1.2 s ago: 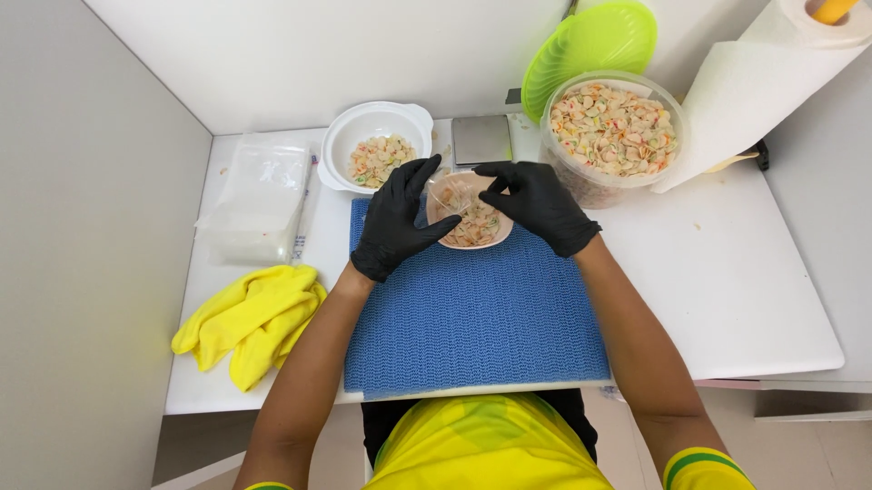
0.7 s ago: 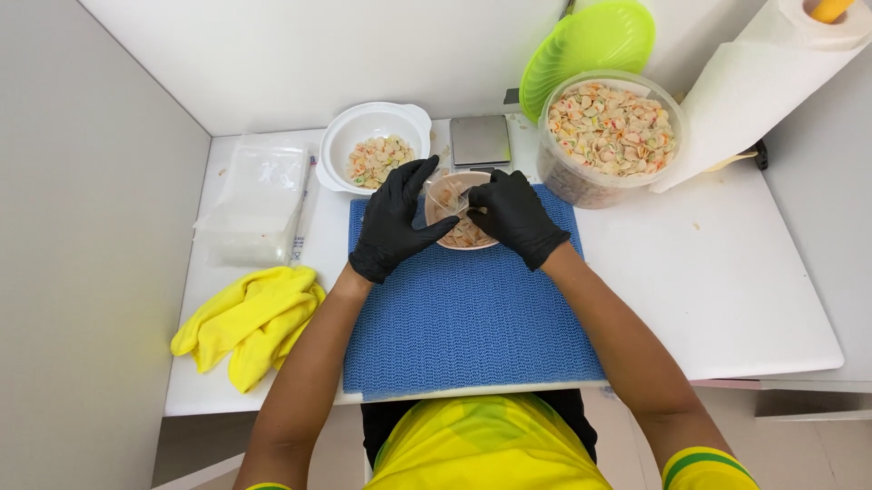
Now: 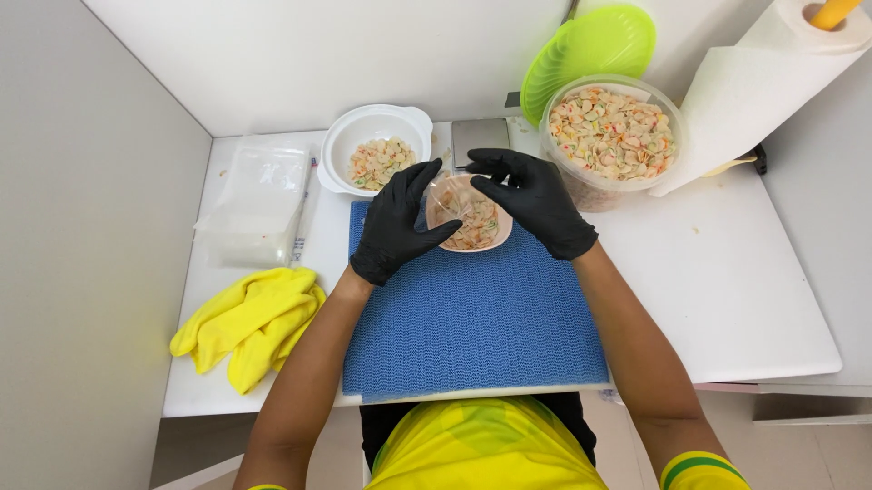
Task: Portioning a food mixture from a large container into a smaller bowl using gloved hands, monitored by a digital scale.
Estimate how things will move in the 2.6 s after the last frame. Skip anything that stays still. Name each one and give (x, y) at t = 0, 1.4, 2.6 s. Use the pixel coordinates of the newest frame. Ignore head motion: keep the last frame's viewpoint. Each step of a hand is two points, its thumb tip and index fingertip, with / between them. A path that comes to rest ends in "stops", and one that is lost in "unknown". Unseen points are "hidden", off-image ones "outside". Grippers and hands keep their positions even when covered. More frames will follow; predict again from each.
right hand: (464, 182)/(464, 159) (473, 226)/(470, 211) (474, 230)/(469, 218)

